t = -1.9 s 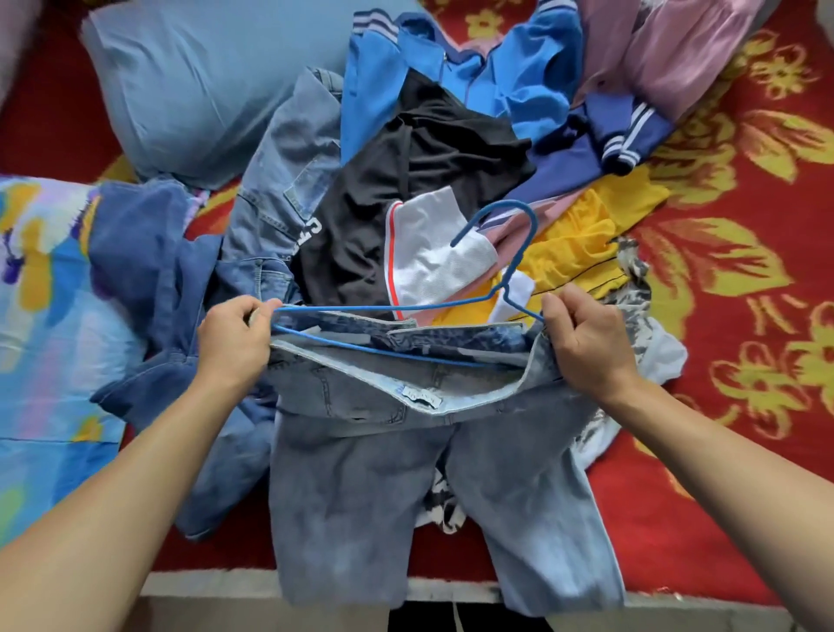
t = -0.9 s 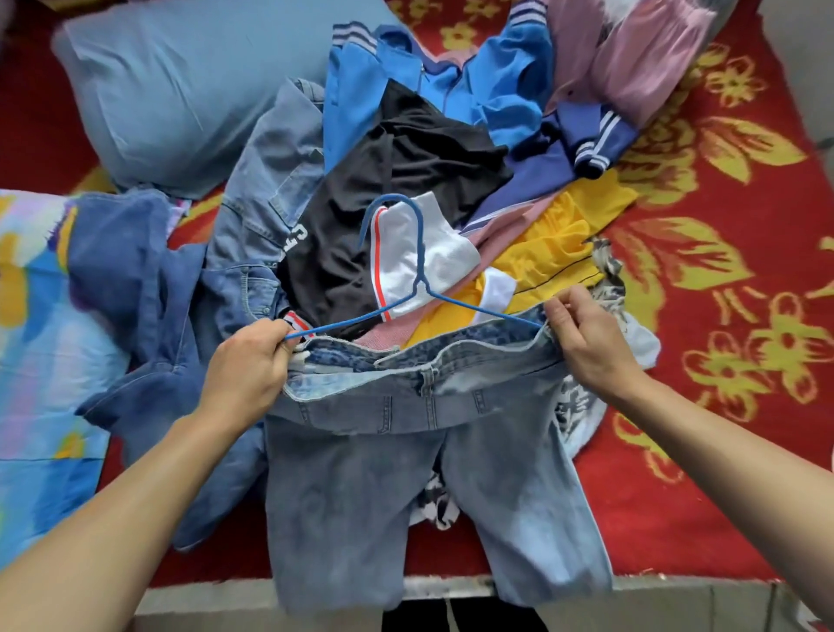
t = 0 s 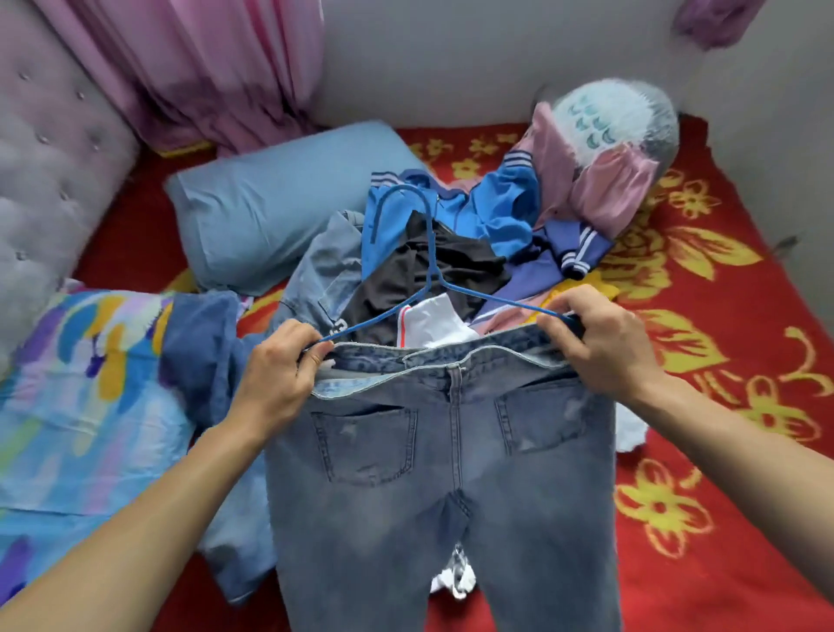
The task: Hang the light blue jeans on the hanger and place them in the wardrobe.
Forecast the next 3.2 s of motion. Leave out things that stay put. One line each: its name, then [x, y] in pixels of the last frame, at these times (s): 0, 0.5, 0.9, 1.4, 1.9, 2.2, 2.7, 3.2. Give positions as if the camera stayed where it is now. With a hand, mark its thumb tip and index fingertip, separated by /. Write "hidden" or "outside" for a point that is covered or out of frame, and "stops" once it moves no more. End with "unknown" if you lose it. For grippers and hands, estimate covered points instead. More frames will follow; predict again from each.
light blue jeans: [443, 469] [238, 472] hidden hidden hidden hidden hidden hidden
blue hanger: [434, 287] outside hidden hidden hidden hidden hidden hidden
left hand: [327, 342]/[319, 353] outside unknown
right hand: [545, 316]/[547, 310] outside unknown

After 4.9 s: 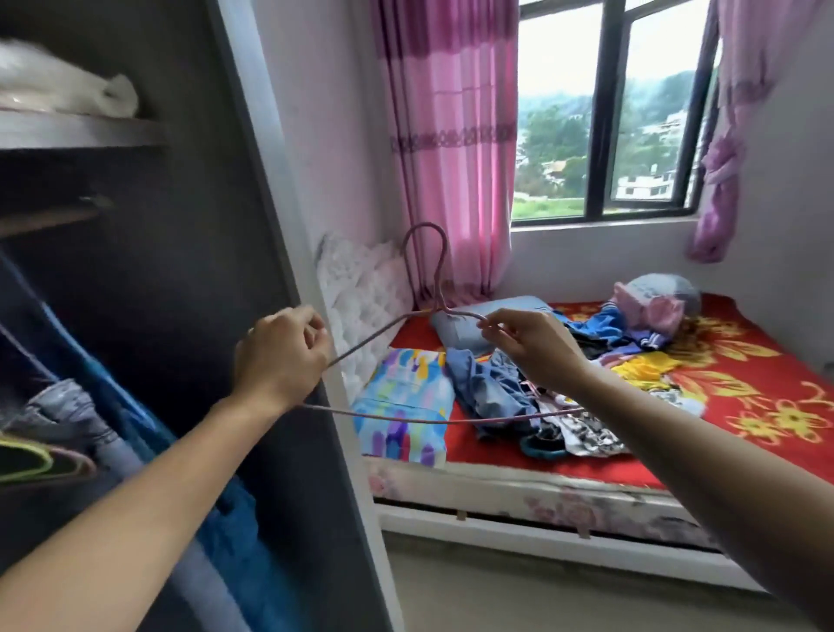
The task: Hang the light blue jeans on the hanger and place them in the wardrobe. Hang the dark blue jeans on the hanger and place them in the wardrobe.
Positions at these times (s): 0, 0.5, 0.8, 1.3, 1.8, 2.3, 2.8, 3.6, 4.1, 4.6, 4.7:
dark blue jeans: [489, 388] [489, 388] [489, 388] [489, 388] [489, 388] [489, 388] [490, 400] [503, 395] [513, 401] [522, 377] [524, 371]
pink hanger: [437, 345] [709, 398] [717, 411] [668, 343] [616, 351] [598, 376] stops
left hand: [323, 328]/[323, 329] [565, 407]/[562, 410] [577, 404]/[575, 407] [569, 347]/[565, 352] [547, 363]/[545, 366] [533, 384]/[530, 388] [478, 401]/[483, 398] [530, 397]/[527, 394] [516, 401]/[512, 400] [492, 374]/[487, 366] [484, 366]/[484, 365]
right hand: [482, 329]/[482, 333] [746, 391]/[756, 403] [749, 394]/[753, 400] [691, 330]/[690, 336] [635, 340]/[633, 346] [598, 376]/[603, 377] [525, 408]/[537, 410] [560, 429]/[555, 431] [588, 431]/[587, 434] [584, 370]/[589, 374] [582, 354]/[583, 359]

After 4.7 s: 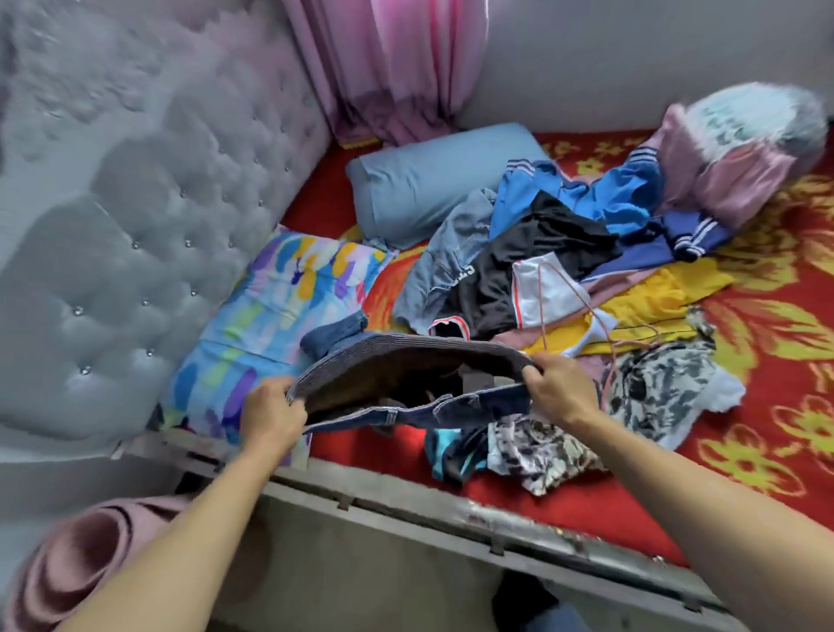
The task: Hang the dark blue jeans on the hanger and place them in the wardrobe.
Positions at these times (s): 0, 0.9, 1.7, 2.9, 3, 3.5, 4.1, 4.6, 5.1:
dark blue jeans: [404, 384] outside [510, 415] [496, 394] stops
pink hanger: [586, 332] [586, 332] [586, 332] [554, 262] [542, 263] [487, 293] [464, 293] [472, 314] [466, 320]

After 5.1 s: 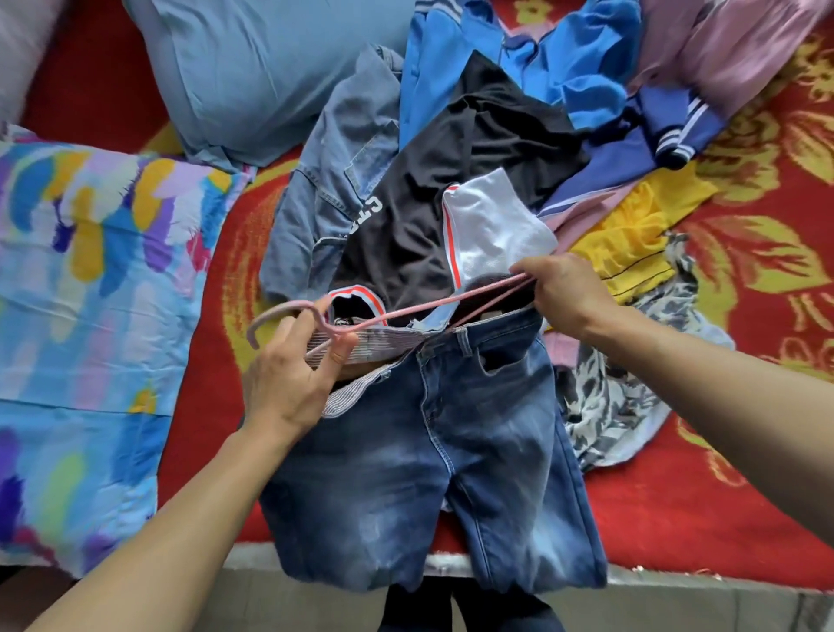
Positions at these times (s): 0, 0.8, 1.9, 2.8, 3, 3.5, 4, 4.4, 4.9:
dark blue jeans: [437, 443] [433, 464] [439, 452] [426, 453] [436, 449] [430, 437] [430, 410] hidden hidden
pink hanger: [378, 319] [382, 336] [432, 363] [412, 326] [436, 323] [454, 262] hidden hidden hidden
left hand: [351, 339]/[335, 300] [361, 344]/[342, 355] [363, 391]/[385, 364] [335, 362]/[342, 346] [323, 372]/[327, 348] [270, 321]/[291, 285] unknown
right hand: [548, 287]/[516, 272] [465, 341]/[461, 324] [551, 322]/[525, 315] [449, 337]/[457, 335] [481, 331]/[491, 330] [525, 295]/[534, 300] unknown

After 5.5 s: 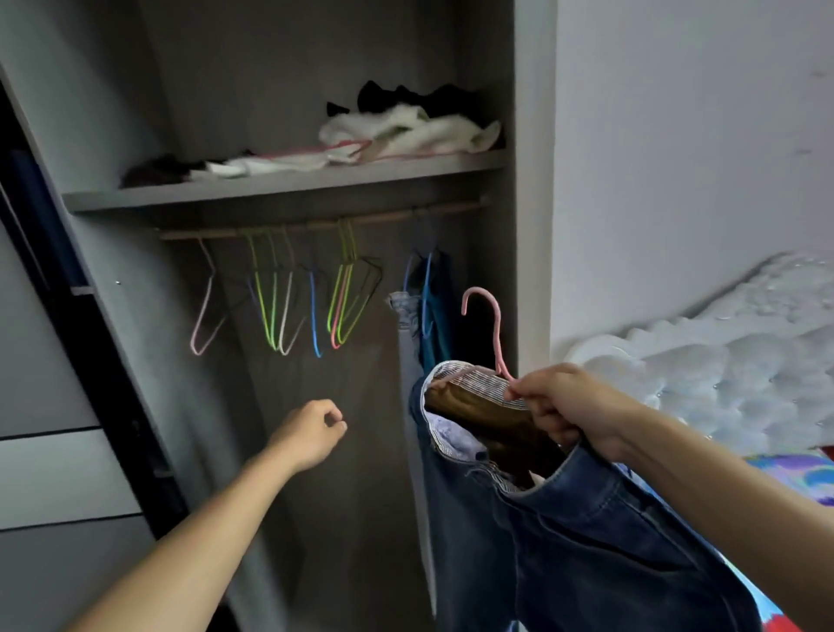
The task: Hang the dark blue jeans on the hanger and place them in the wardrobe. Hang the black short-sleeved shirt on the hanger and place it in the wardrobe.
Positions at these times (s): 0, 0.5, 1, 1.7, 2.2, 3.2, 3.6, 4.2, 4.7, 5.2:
dark blue jeans: [560, 521] [439, 467] [409, 394] [424, 358] [443, 368] [478, 379] [478, 379] [478, 379] hidden hidden
pink hanger: [499, 375] [390, 335] [359, 275] [396, 233] [411, 246] [452, 237] [452, 237] [452, 237] hidden hidden
lime green hanger: [356, 289] [356, 289] [356, 289] [356, 289] [356, 289] [356, 289] [374, 261] [555, 501] hidden hidden
left hand: [344, 422]/[341, 424] [310, 315]/[317, 306] [314, 306]/[319, 299] [319, 277]/[324, 271] [383, 299]/[379, 302] [355, 274]/[356, 271] [325, 291]/[326, 284] [469, 423]/[472, 424] outside outside
right hand: [510, 385]/[508, 400] [399, 347]/[390, 349] [364, 285]/[357, 281] [403, 242]/[393, 238] [420, 256]/[409, 258] [378, 261]/[403, 263] [389, 239]/[395, 246] [611, 489]/[631, 519] unknown

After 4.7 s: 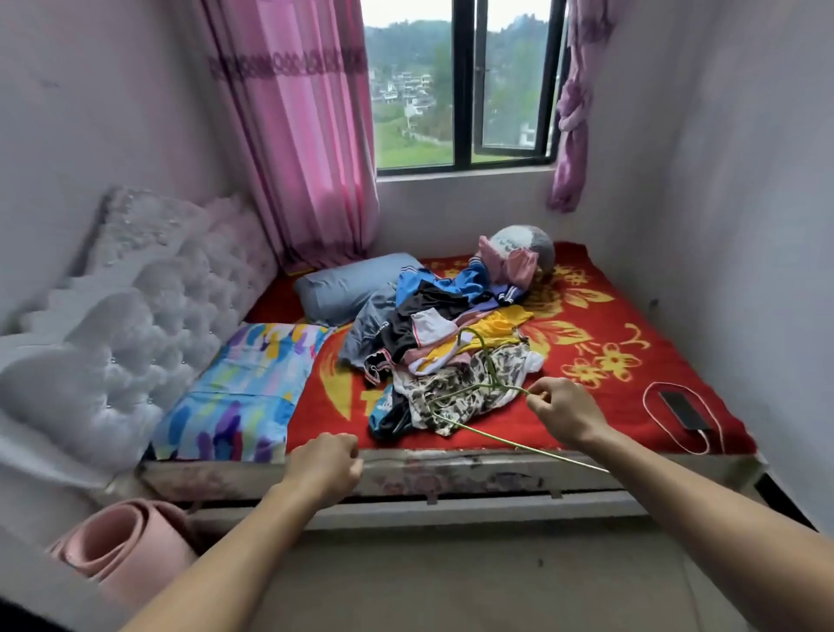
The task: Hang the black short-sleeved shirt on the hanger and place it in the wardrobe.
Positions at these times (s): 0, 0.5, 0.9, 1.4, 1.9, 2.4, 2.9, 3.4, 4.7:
lime green hanger: [502, 410] [550, 351] [552, 340] [529, 379] [523, 375] [523, 375] [523, 375] [523, 375] hidden
black short-sleeved shirt: [417, 323] [417, 323] [417, 323] [417, 323] [417, 323] [418, 318] [429, 336] [425, 327] [437, 359]
left hand: [361, 454]/[355, 457] [435, 363]/[430, 368] [449, 343]/[444, 347] [448, 348]/[445, 353] [409, 343]/[407, 349] [381, 356]/[376, 351] [409, 365]/[410, 358] [387, 357]/[393, 342] [370, 285]/[371, 284]
right hand: [527, 398]/[527, 409] [561, 336]/[558, 342] [562, 325]/[557, 330] [535, 369]/[540, 378] [451, 325]/[451, 329] [423, 332]/[424, 336] [492, 345]/[492, 352] [470, 321]/[467, 326] [485, 271]/[490, 285]

